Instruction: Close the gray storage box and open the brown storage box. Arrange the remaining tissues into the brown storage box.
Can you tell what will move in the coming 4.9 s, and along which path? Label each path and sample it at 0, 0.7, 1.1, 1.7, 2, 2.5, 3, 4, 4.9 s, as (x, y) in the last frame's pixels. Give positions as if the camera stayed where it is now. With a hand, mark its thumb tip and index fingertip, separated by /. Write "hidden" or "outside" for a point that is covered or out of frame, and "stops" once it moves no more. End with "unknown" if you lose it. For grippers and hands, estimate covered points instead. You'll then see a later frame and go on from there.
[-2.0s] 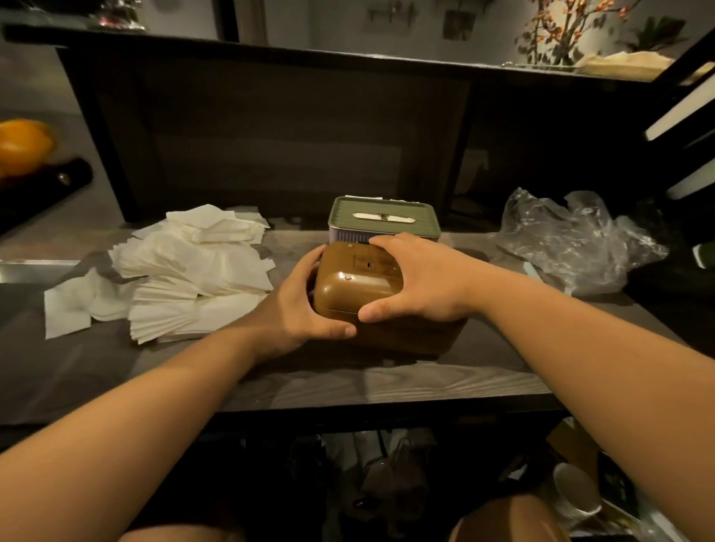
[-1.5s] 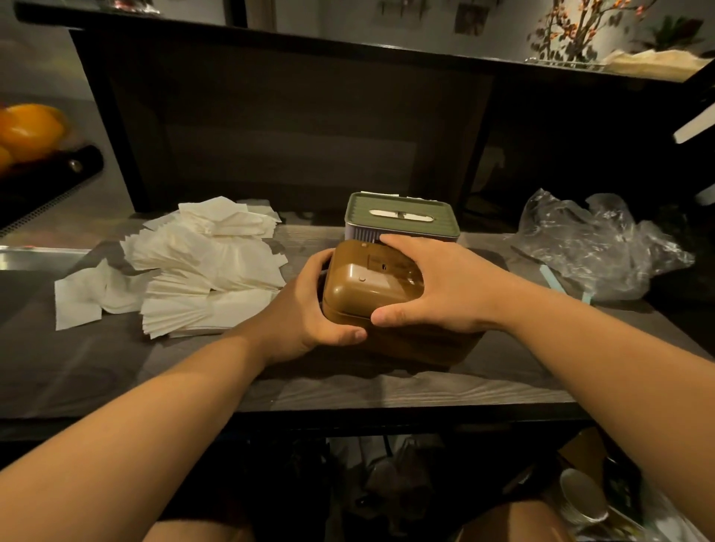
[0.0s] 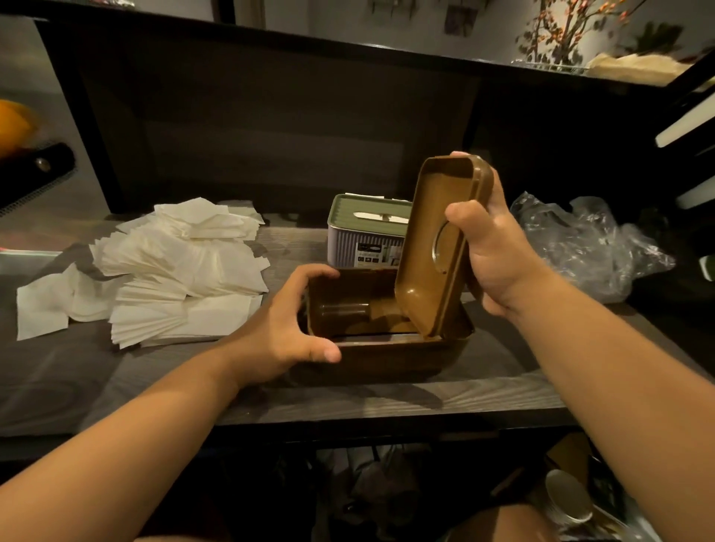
brown box lid: (440, 246) (531, 237) (518, 272) (533, 285) (533, 285) (533, 285) hidden hidden hidden
brown storage box: (378, 333) (343, 340) stops
stack of white tissues: (184, 270) (184, 270) (184, 270) (184, 270) (184, 270) (184, 270) (166, 265) (232, 218) (261, 206)
left hand: (346, 353)/(342, 276) (504, 268)/(508, 260) (502, 290)/(508, 288) (443, 273)/(447, 274) (352, 284)/(363, 280) (216, 273)/(224, 263) (194, 326)/(188, 306) (180, 169)/(172, 166) (206, 172)/(259, 195)
right hand: (438, 209)/(446, 163) (555, 218)/(580, 180) (531, 281)/(530, 282) (449, 268)/(448, 266) (393, 287)/(390, 279) (234, 259)/(241, 252) (183, 307)/(196, 250) (262, 206)/(258, 192) (282, 180)/(269, 175)

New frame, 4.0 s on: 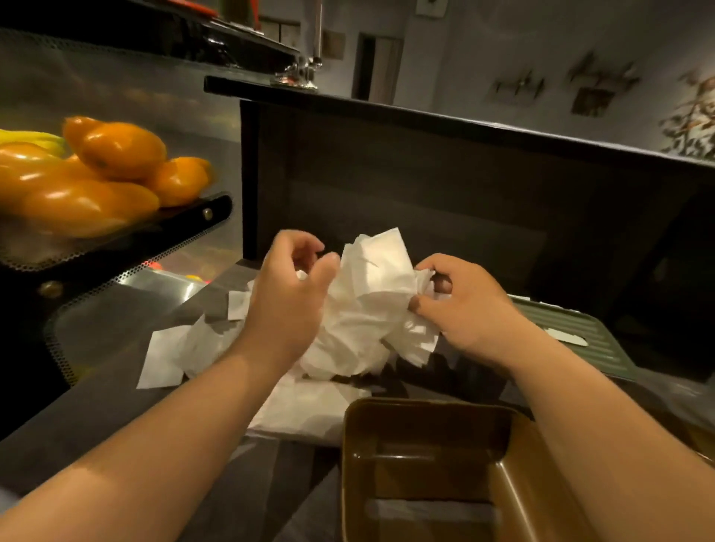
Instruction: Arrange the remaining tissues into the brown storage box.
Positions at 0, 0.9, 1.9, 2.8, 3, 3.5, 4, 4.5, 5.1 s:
stack of white tissues: (369, 307) (402, 299) (373, 328) (381, 327) (397, 315) (402, 321) (398, 321) stops
left hand: (333, 250)/(326, 244) (359, 258)/(399, 282) unknown
right hand: (400, 296)/(402, 281) (432, 275)/(418, 266) (393, 311)/(413, 249) (411, 305)/(398, 306) (449, 255)/(443, 261) (433, 277)/(422, 282) (409, 307)/(414, 293) (492, 249)/(491, 263) (439, 293)/(419, 279)

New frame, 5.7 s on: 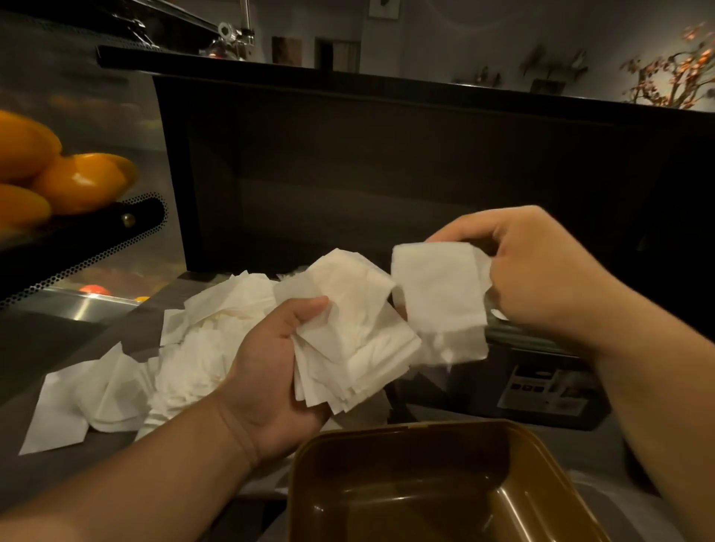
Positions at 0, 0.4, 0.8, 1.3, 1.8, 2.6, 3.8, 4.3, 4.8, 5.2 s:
stack of white tissues: (352, 332) (354, 330) (361, 340) (371, 338) (354, 333) (371, 327) (376, 350) (375, 331) (367, 351) (368, 344)
left hand: (329, 300)/(362, 287) (342, 305)/(359, 294) (354, 304)/(396, 303) (377, 335)/(382, 303) (364, 313)/(364, 295) (347, 300)/(381, 290) (348, 310)/(371, 305) (334, 286)/(392, 295) (329, 279)/(384, 299) (392, 333)/(393, 307)
right hand: (431, 267)/(416, 260) (419, 245)/(399, 252) (421, 244)/(403, 257) (389, 299)/(397, 248) (528, 144)/(492, 140) (423, 235)/(422, 222) (419, 336)/(395, 279) (409, 258)/(409, 256) (358, 333)/(351, 295) (364, 330)/(355, 305)

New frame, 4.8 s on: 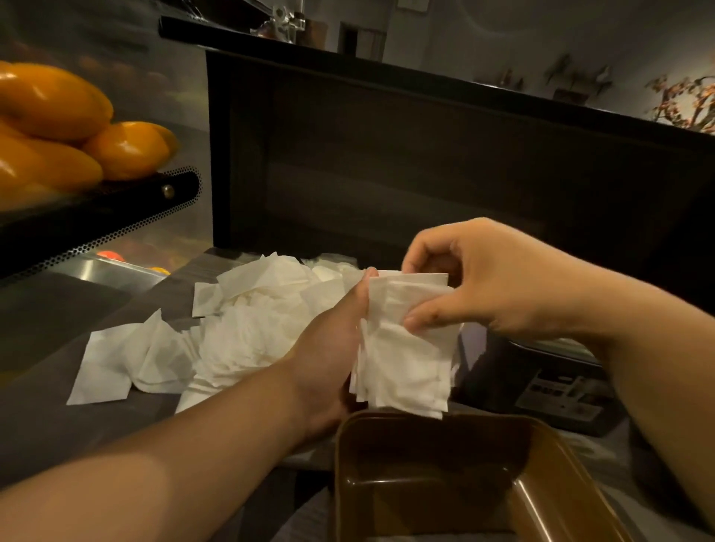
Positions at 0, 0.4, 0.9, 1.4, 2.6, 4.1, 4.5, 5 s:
stack of white tissues: (406, 341) (406, 335) (433, 333) (455, 353) (462, 343) (388, 310) (410, 329) (410, 329)
left hand: (373, 269)/(421, 293) (433, 326)/(431, 302) (417, 352)/(411, 304) (426, 340)/(425, 306) (459, 392)/(440, 292) (394, 291)/(395, 290) (415, 313)/(412, 312) (401, 300)/(412, 303)
right hand: (402, 323)/(397, 286) (402, 321)/(395, 296) (449, 333)/(447, 301) (485, 366)/(485, 337) (477, 360)/(483, 335) (450, 280)/(435, 267) (442, 301)/(439, 280) (438, 304)/(430, 273)

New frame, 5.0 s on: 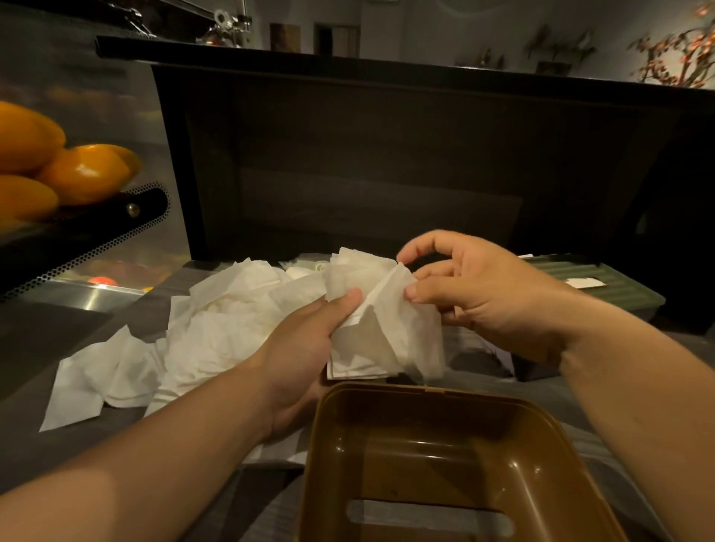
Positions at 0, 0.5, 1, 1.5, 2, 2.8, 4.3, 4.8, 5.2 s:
stack of white tissues: (374, 318) (364, 315) (383, 330) (391, 319) (425, 350) (435, 349) (434, 347) (394, 332) (331, 267)
left hand: (361, 290)/(377, 292) (357, 295)/(372, 293) (398, 330)/(375, 270) (387, 322)/(374, 275) (426, 376)/(425, 304) (436, 372)/(434, 290) (429, 365)/(429, 301) (404, 297)/(424, 327) (338, 267)/(353, 245)
right hand: (398, 289)/(387, 260) (446, 213)/(431, 225) (377, 294)/(383, 262) (411, 325)/(405, 270) (439, 386)/(442, 321) (450, 376)/(446, 313) (446, 366)/(450, 304) (422, 335)/(413, 262) (446, 366)/(431, 330)

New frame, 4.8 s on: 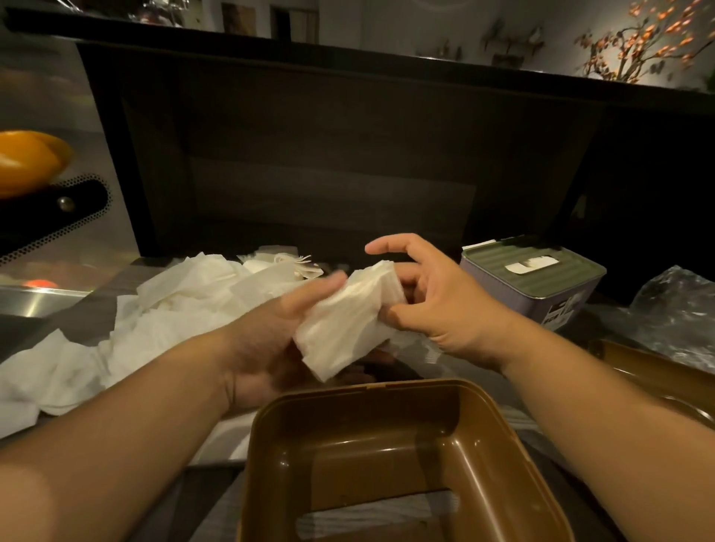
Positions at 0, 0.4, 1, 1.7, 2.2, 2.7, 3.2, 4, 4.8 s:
stack of white tissues: (349, 318) (282, 257) (264, 254) (246, 246) (291, 274) (307, 285) (283, 262) (320, 280) (321, 289)
loose bunch of white tissues: hidden (323, 346) (322, 337) (367, 302) (395, 283) (386, 310) (409, 286) (348, 273) (348, 288)
left hand: (354, 283)/(378, 313) (288, 256)/(306, 234) (273, 249)/(292, 226) (267, 246)/(265, 225) (281, 235)/(303, 246) (314, 298)/(321, 272) (286, 276)/(289, 250) (329, 310)/(334, 261) (330, 315)/(336, 272)
right hand: (376, 320)/(366, 250) (405, 350)/(390, 316) (341, 383)/(323, 331) (403, 299)/(394, 289) (403, 266)/(381, 259) (347, 260)/(342, 274) (388, 264)/(382, 245) (370, 228)/(350, 226) (361, 269)/(343, 270)

